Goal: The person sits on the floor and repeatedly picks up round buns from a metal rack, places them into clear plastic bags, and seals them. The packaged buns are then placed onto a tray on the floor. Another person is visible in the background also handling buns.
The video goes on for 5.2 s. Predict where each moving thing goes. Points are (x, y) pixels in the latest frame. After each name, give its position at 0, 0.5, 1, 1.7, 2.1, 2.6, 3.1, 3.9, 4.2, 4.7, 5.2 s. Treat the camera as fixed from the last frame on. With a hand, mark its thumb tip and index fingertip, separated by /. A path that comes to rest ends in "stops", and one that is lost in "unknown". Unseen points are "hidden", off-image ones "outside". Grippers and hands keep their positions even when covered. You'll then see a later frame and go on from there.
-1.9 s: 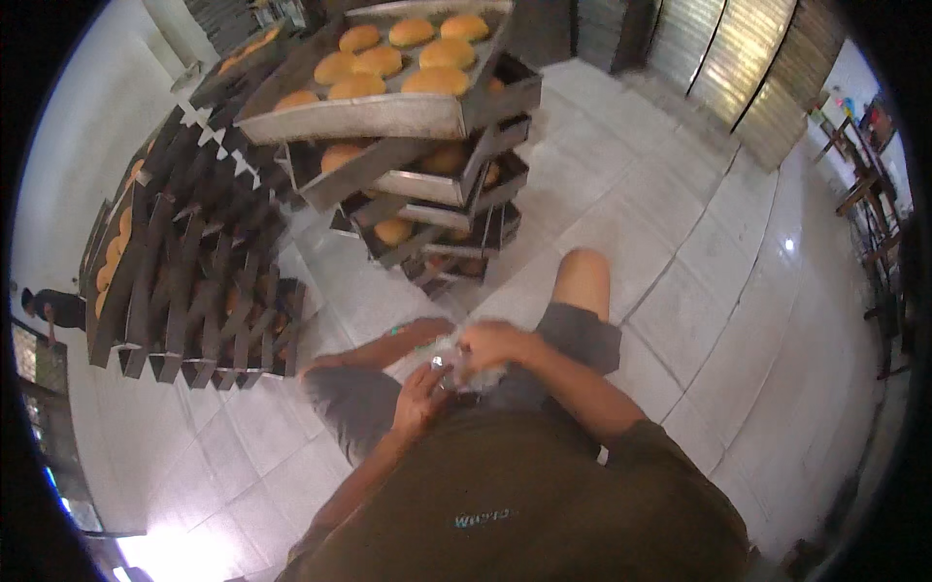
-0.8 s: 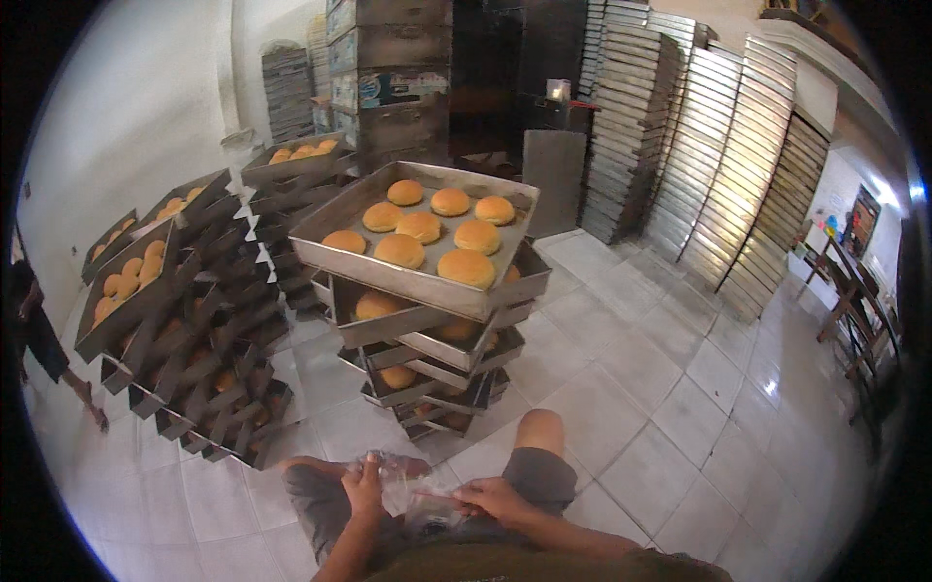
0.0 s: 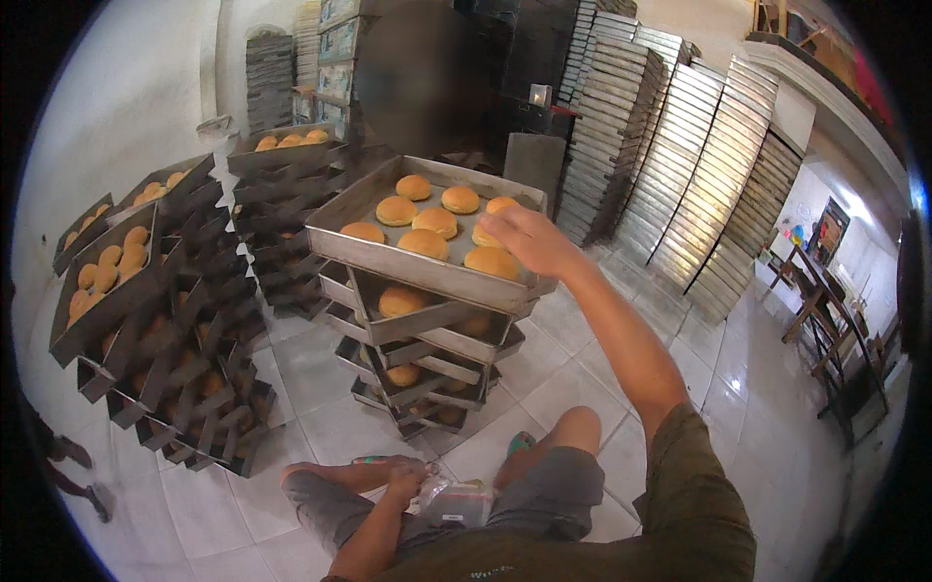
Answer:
round golden bun: (491, 263) (493, 266) (502, 392) (472, 456) (467, 429) (411, 458) (449, 468) (459, 479) (451, 491) (461, 491) (460, 479)
clear plastic bag with printed logo: (431, 483) (420, 488) (376, 474) (387, 442) (422, 413) (416, 446) (457, 460) (473, 482) (456, 497) (465, 502) (464, 494)
left hand: (428, 468)/(425, 477) (416, 472)/(414, 484) (378, 470)/(383, 473) (372, 447)/(383, 446) (398, 422)/(408, 411) (373, 452)/(398, 439) (461, 500)/(460, 497) (414, 461)/(449, 457) (427, 472)/(460, 470) (423, 473)/(467, 469) (418, 462)/(467, 455)
right hand: (485, 221)/(489, 230) (457, 243)/(476, 257) (529, 347)/(499, 345) (486, 468)/(478, 436) (473, 442)/(474, 420) (436, 498)/(428, 467) (481, 469)/(480, 457) (551, 487)/(538, 466) (671, 383)/(662, 361) (616, 350)/(608, 340) (600, 414)/(595, 415)

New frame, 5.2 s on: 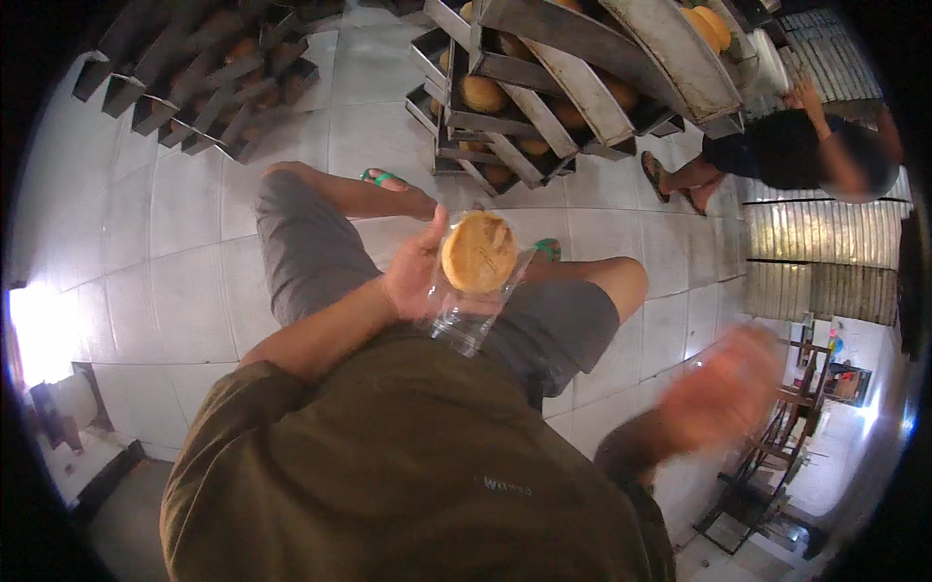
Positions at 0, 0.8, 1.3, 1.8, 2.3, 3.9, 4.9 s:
round golden bun: (478, 253) (576, 244) (632, 342) (601, 340) (641, 328) hidden (667, 31)
clear plastic bag with printed logo: (473, 276) (563, 270) (637, 335) (611, 329) (641, 328) hidden (667, 31)
clear plastic bag with printed logo: hidden hidden hidden hidden hidden (449, 273) (393, 191)
left hand: (445, 206)/(507, 231) (531, 187)/(572, 219) (558, 291)/(548, 271) (551, 267)/(542, 267) (562, 259)/(555, 260) (433, 299)/(442, 285) (397, 181)/(385, 181)
right hand: (717, 328)/(712, 323) (505, 413)/(513, 410) (585, 350)/(590, 331) (589, 317)/(579, 318) (606, 335)/(600, 340) (457, 296)/(459, 272) outside/(700, 8)

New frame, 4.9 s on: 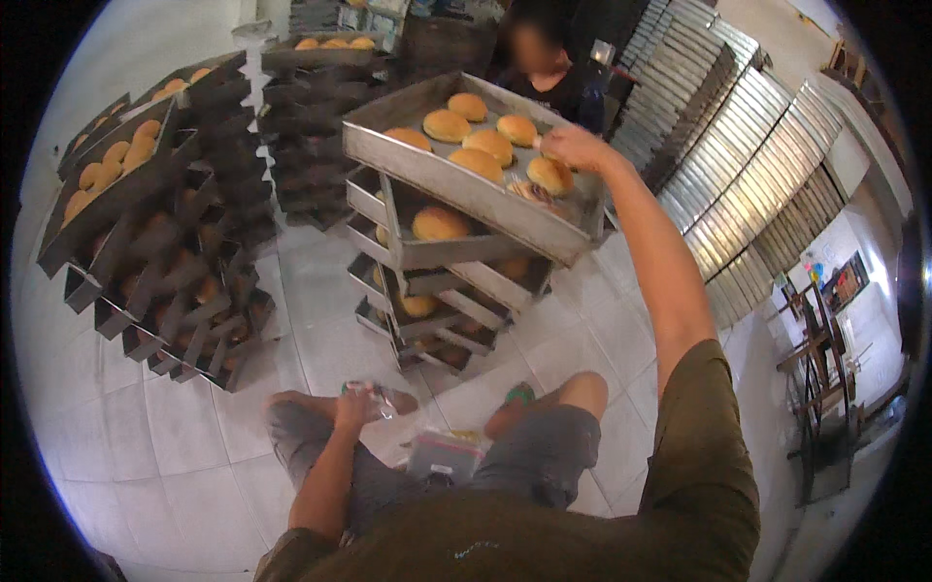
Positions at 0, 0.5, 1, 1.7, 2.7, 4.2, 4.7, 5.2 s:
round golden bun: (549, 175) (546, 160) (473, 382) (483, 396) (494, 415) (529, 461) (532, 434) (507, 478)
clear plastic bag with printed logo: (373, 400) (372, 399) (426, 352) (433, 381) (479, 426) (531, 448) (532, 431) (506, 478)
left hand: (374, 391)/(363, 393) (358, 377)/(372, 384) (401, 352)/(429, 354) (429, 423)/(437, 401) (414, 419)/(448, 439) (513, 435)/(505, 432) (514, 401)/(511, 402) (483, 482)/(475, 482)
right hand: (538, 145)/(546, 145) (545, 154)/(552, 137) (471, 408)/(490, 367) (515, 412)/(504, 387) (503, 422)/(507, 414) (564, 448)/(561, 442) (581, 425)/(577, 430) (546, 487)/(548, 486)

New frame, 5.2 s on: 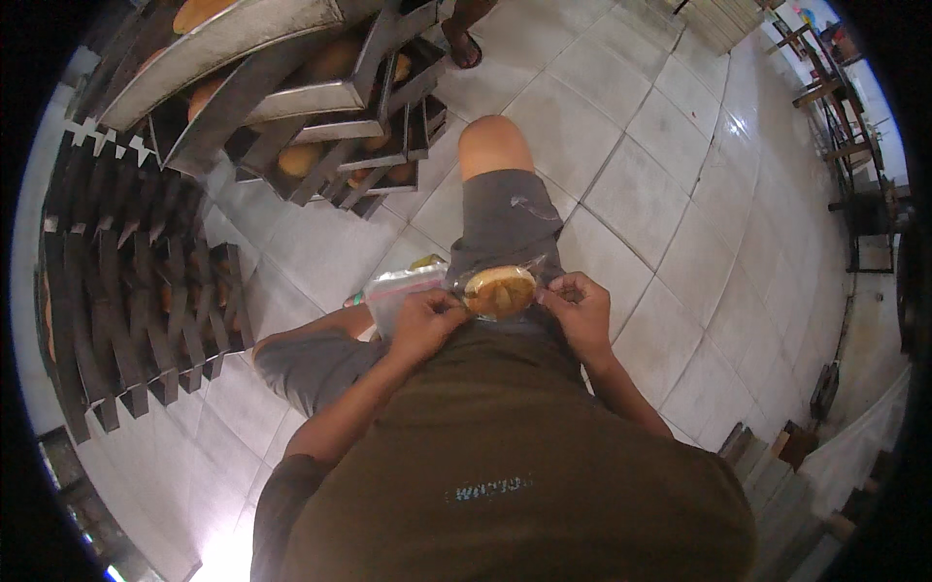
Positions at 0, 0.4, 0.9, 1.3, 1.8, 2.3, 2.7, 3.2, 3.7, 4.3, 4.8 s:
round golden bun: (499, 292) (501, 280) outside outside stops
round golden bun: (204, 10) (204, 10) (204, 10) (204, 10) (204, 10) (204, 10) (204, 10) outside (301, 245) (357, 233) (355, 226)
clear plastic bag with printed logo: (499, 292) (501, 277) hidden outside stops
clear plastic bag with printed logo: hidden hidden hidden hidden (376, 269) (332, 272) (364, 263) (328, 273) (267, 238) (287, 230) (300, 221)
left hand: (464, 313)/(458, 315) (464, 294)/(458, 297) (401, 313)/(396, 298) (402, 315)/(398, 293) (420, 330)/(401, 324) (307, 275)/(318, 278) (349, 262)/(356, 271) (311, 270)/(329, 272) (251, 262)/(278, 231) (267, 267)/(301, 232) (305, 289)/(292, 256)
right hand: (542, 294)/(548, 290) (510, 293)/(519, 266) unknown

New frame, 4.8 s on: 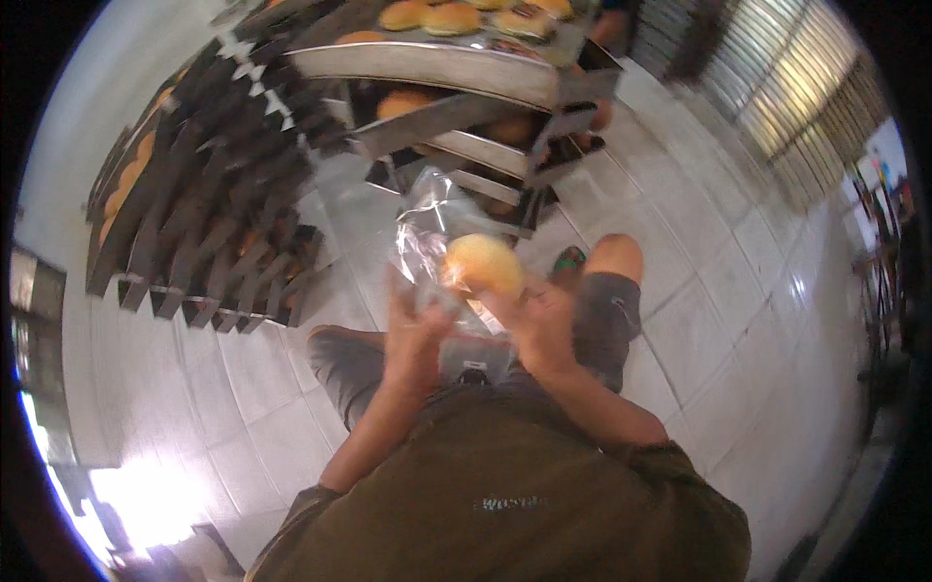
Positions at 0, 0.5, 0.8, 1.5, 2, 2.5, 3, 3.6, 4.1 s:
round golden bun: (482, 269) (447, 328) (467, 325) (476, 266) (472, 268) (574, 315) (600, 320) (569, 362) (582, 321)
clear plastic bag with printed logo: (441, 244) (448, 316) (453, 342) (469, 291) (474, 295) (574, 339) (601, 301) (576, 341) (586, 317)
left hand: (423, 300)/(409, 269) (448, 334)/(472, 319) (399, 329)/(445, 346) (405, 246)/(489, 231) (429, 251)/(485, 239) (511, 280)/(591, 305) (557, 321)/(571, 322) (538, 320)/(533, 324) (543, 303)/(534, 309)
right hand: (484, 301)/(477, 273) (462, 324)/(465, 306) (478, 322)/(484, 314) (488, 359)/(491, 342) (547, 425)/(557, 416) (584, 381)/(609, 319) (572, 356)/(606, 302) (594, 332)/(589, 335) (625, 321)/(615, 322)

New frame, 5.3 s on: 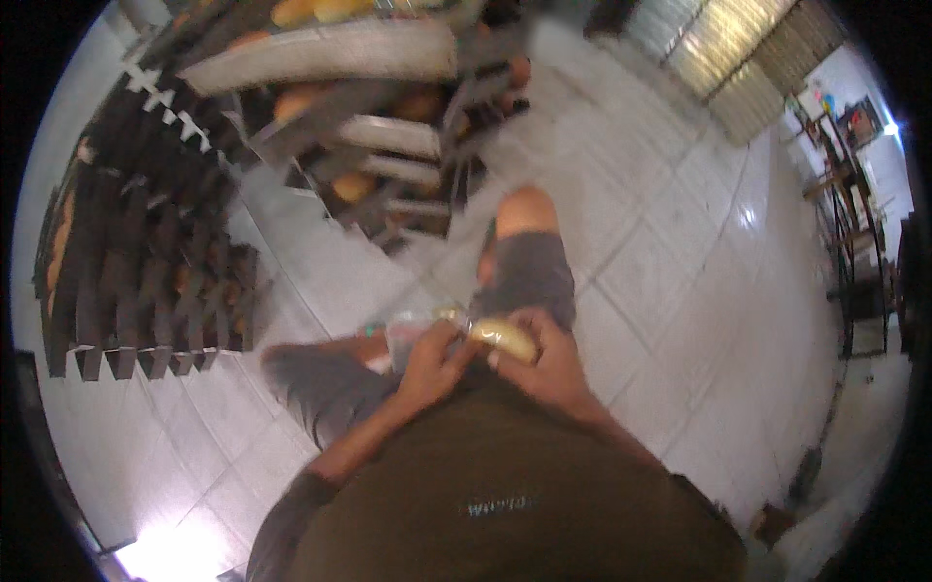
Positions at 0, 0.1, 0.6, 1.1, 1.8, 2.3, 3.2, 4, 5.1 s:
round golden bun: (502, 339) (467, 328) (301, 19) stops
round golden bun: (250, 43) (250, 43) (250, 43) (250, 43) (250, 43) outside (400, 257) (408, 261) (400, 289)
clear plastic bag with printed logo: (497, 336) (461, 329) (300, 21) stops
clear plastic bag with printed logo: hidden hidden hidden (388, 295) (348, 295) (345, 297) (341, 239) (375, 272) (395, 275)
left hand: (473, 343)/(466, 339) (436, 338)/(436, 332) (414, 351)/(414, 332) (449, 366)/(435, 359) (346, 283)/(356, 297) (325, 290)/(348, 294) (310, 269)/(359, 244) (380, 280)/(396, 265) (373, 277)/(411, 256)
right hand: (497, 349)/(506, 324) (468, 338)/(473, 303) (306, 24)/outside (406, 273)/(411, 274) (232, 24)/(250, 16) outside (410, 254)/(413, 227) (410, 279)/(407, 250) (420, 300)/(421, 268)

